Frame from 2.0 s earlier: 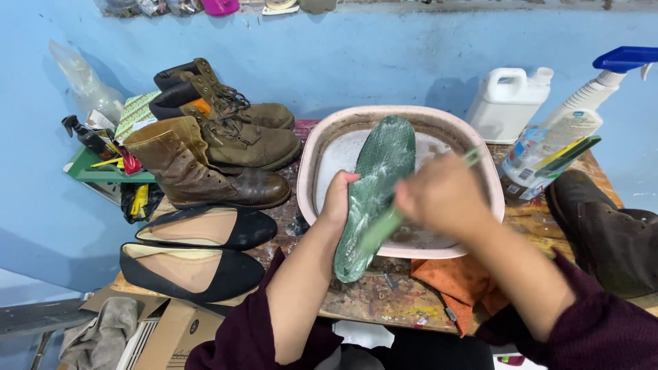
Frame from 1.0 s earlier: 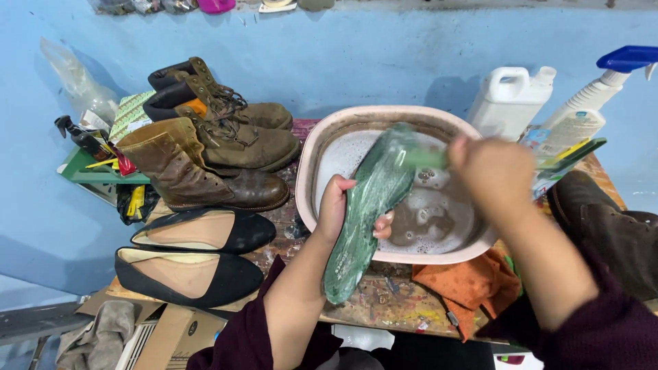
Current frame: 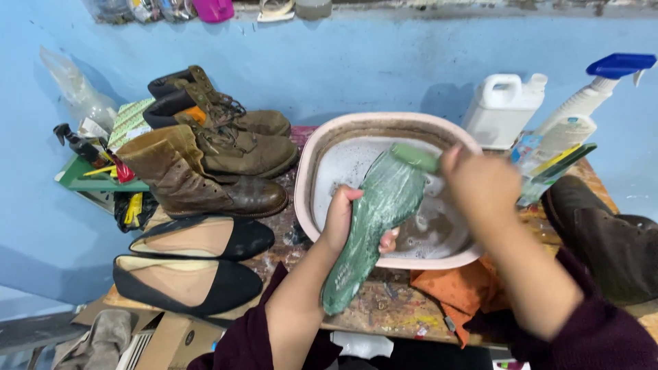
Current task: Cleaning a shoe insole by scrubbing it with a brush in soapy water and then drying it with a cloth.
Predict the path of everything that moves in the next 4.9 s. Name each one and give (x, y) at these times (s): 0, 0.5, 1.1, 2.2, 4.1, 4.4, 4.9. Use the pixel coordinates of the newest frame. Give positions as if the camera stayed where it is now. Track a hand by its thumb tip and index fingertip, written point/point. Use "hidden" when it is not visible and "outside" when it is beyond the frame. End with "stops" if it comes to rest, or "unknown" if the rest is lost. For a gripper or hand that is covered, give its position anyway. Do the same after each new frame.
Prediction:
green shoe insole with black underside: (373, 226) (364, 222) (348, 214) (327, 267) (320, 277) (359, 247) (342, 218)
green scrub brush: (442, 164) (497, 186) (481, 202) (593, 169) stops
orange cloth: (458, 291) (458, 291) (458, 291) (458, 291) hidden (439, 356) (383, 272)
green cloth: (552, 288) (552, 288) (552, 288) (563, 313) (589, 329) stops
left hand: (355, 188)/(399, 209) (355, 188)/(394, 192) (330, 183)/(375, 162) (333, 290)/(336, 243) (310, 265)/(350, 239) (340, 284)/(377, 244) (324, 277)/(358, 262)
right hand: (450, 152)/(459, 182) (493, 176)/(493, 171) (508, 215)/(485, 196) (525, 304)/(564, 293) unknown

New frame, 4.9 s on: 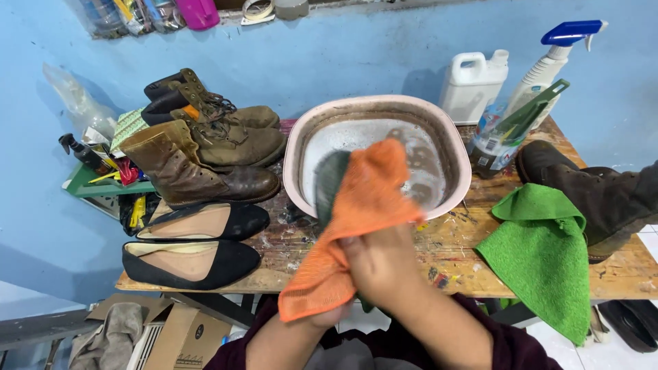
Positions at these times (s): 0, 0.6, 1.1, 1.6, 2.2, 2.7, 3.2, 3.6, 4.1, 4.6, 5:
green shoe insole with black underside: (331, 200) (309, 230) (361, 242) (421, 233) (390, 245) (342, 213) (344, 251) (345, 266) (310, 246) (364, 258) (326, 268)
orange cloth: (355, 221) (533, 244) (393, 269) (432, 272) (394, 273) (318, 285) (352, 266) (393, 249) (305, 242) (346, 264) (345, 255)
left hand: (318, 257)/(349, 240) (280, 232)/(316, 213) (326, 256)/(363, 224) (371, 288)/(380, 279) (370, 271)/(368, 228) (343, 274)/(333, 251) (360, 278)/(362, 275) (338, 250)/(340, 230) (307, 225)/(285, 187) (316, 221)/(300, 194) (318, 225)/(309, 206)
right hand: (345, 231)/(344, 208) (473, 302)/(482, 295) (376, 262)/(387, 235) (454, 229)/(454, 210) (416, 234)/(435, 211) (345, 282)/(365, 240) (362, 255)/(375, 221) (438, 242)/(447, 219) (329, 280)/(316, 259) (374, 241)/(417, 213) (394, 254)/(389, 232)

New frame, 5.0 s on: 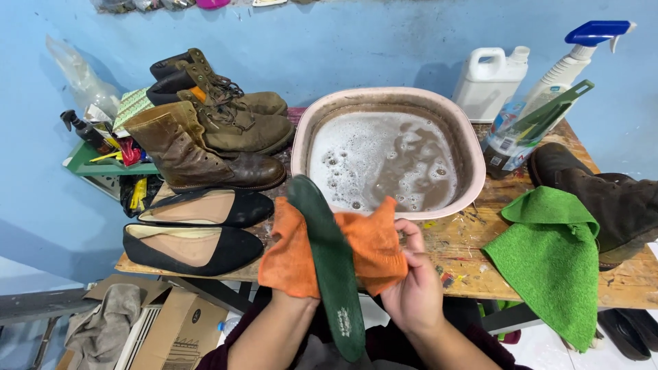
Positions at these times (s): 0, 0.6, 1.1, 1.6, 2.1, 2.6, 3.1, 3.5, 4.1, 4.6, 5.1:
green shoe insole with black underside: (329, 262) (338, 266) (329, 281) (338, 279) (323, 283) (374, 246) (302, 260) (384, 277) (386, 258) (357, 249) (397, 239)
orange cloth: (350, 250) (343, 258) (310, 250) (311, 257) (296, 269) (415, 276) (511, 260) (424, 259) (429, 237) (470, 242) (437, 241)
left hand: (322, 217)/(314, 197) (327, 241)/(329, 226) (299, 230)/(298, 230) (326, 248)/(320, 239) (304, 251)/(291, 272) (320, 281)/(324, 269) (296, 258)/(333, 249) (398, 301)/(403, 280) (378, 257)/(394, 258) (346, 242)/(384, 276) (409, 249)/(403, 231)
right hand: (400, 251)/(397, 229) (354, 274)/(347, 282) (353, 290)/(341, 301) (352, 285)/(346, 294) (353, 287)/(342, 286) (410, 270)/(404, 292) (469, 278)/(470, 235) (408, 248)/(409, 232) (419, 236)/(418, 221) (464, 231)/(481, 204) (424, 241)/(421, 255)

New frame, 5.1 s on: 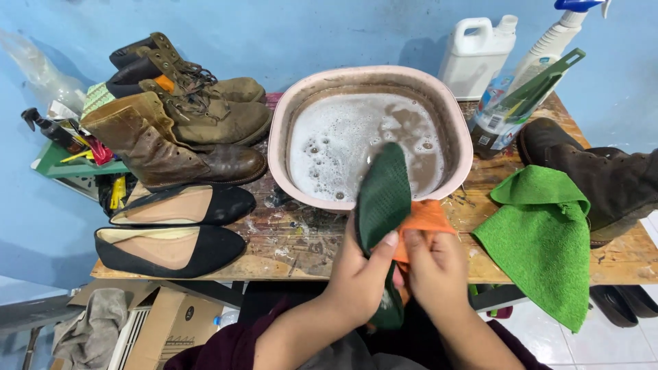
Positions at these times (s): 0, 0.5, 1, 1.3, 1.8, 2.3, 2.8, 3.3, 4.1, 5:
green shoe insole with black underside: (382, 226) (383, 225) (383, 238) (378, 246) (383, 255) (370, 245) (346, 244) (361, 246) (370, 260) (369, 261)
orange cloth: (424, 226) (424, 254) (417, 258) (495, 205) (435, 241) (411, 279) (448, 243) (456, 228) stops
left hand: (395, 236)/(389, 217) (394, 235)/(387, 233) (397, 248)/(391, 244) (393, 259)/(387, 260) (396, 265)/(388, 256) (382, 251)/(377, 252) (362, 250)/(367, 260) (372, 254)/(375, 243) (386, 271)/(387, 267) (384, 271)/(380, 255)
right hand: (412, 226)/(408, 240) (408, 257)/(394, 254) (410, 245)/(414, 242) (487, 218)/(485, 255) (438, 224)/(432, 235) (406, 267)/(420, 273) (448, 220)/(465, 225) (383, 246)/(389, 249) (427, 226)/(421, 232) (431, 228)/(430, 248)

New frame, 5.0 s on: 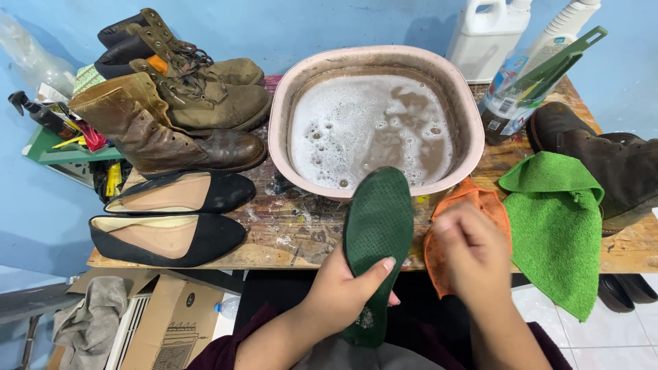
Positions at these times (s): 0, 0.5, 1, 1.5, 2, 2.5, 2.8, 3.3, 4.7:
green shoe insole with black underside: (375, 252) (376, 251) (379, 242) (346, 237) (342, 237) (261, 232) (289, 194) (235, 164) (216, 197)
orange cloth: (473, 218) (473, 218) (473, 218) (473, 218) (473, 218) (463, 235) (456, 273) (375, 269) (419, 230)
left hand: (391, 262)/(387, 245) (385, 256)/(383, 242) (370, 268)/(370, 217) (344, 268)/(345, 203) (339, 266)/(327, 202) (244, 220)/(292, 217) (291, 201)/(336, 193) (248, 166)/(281, 158) (244, 181)/(251, 177)
right hand: (441, 219)/(439, 239) (436, 221)/(437, 223) (406, 239)/(402, 232) (388, 260)/(387, 245) (409, 244)/(414, 244) (480, 224)/(480, 212) (450, 267)/(438, 255) (386, 260)/(371, 266) (411, 227)/(427, 212)

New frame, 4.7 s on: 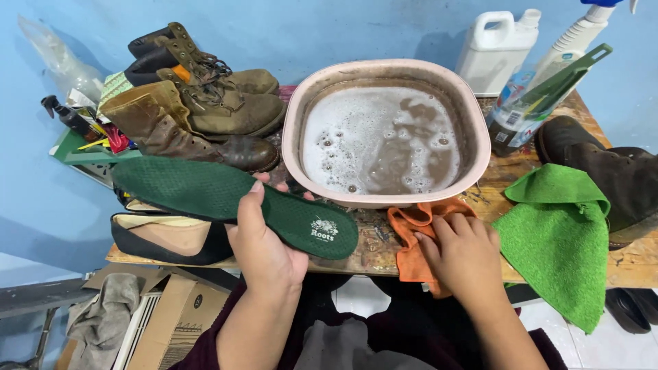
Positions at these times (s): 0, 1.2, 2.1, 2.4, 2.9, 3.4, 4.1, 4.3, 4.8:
green shoe insole with black underside: (234, 200) (583, 183) outside outside outside outside outside outside outside
orange cloth: (427, 238) (441, 244) (427, 249) (434, 253) (429, 222) stops
green cloth: (557, 233) (557, 233) (557, 233) (557, 233) (576, 240) (564, 202) stops
dark brown leather boot: (612, 177) (612, 177) (612, 177) outside outside outside outside outside outside
left hand: (261, 186)/(268, 183) (416, 266)/(414, 264) (409, 252)/(398, 249) (412, 251)/(413, 231) (580, 267)/(561, 234) (457, 217)/(488, 201) (633, 181)/outside outside outside/(621, 244)
right hand: (419, 237)/(435, 223) (549, 250)/(568, 210) outside outside outside outside outside outside outside

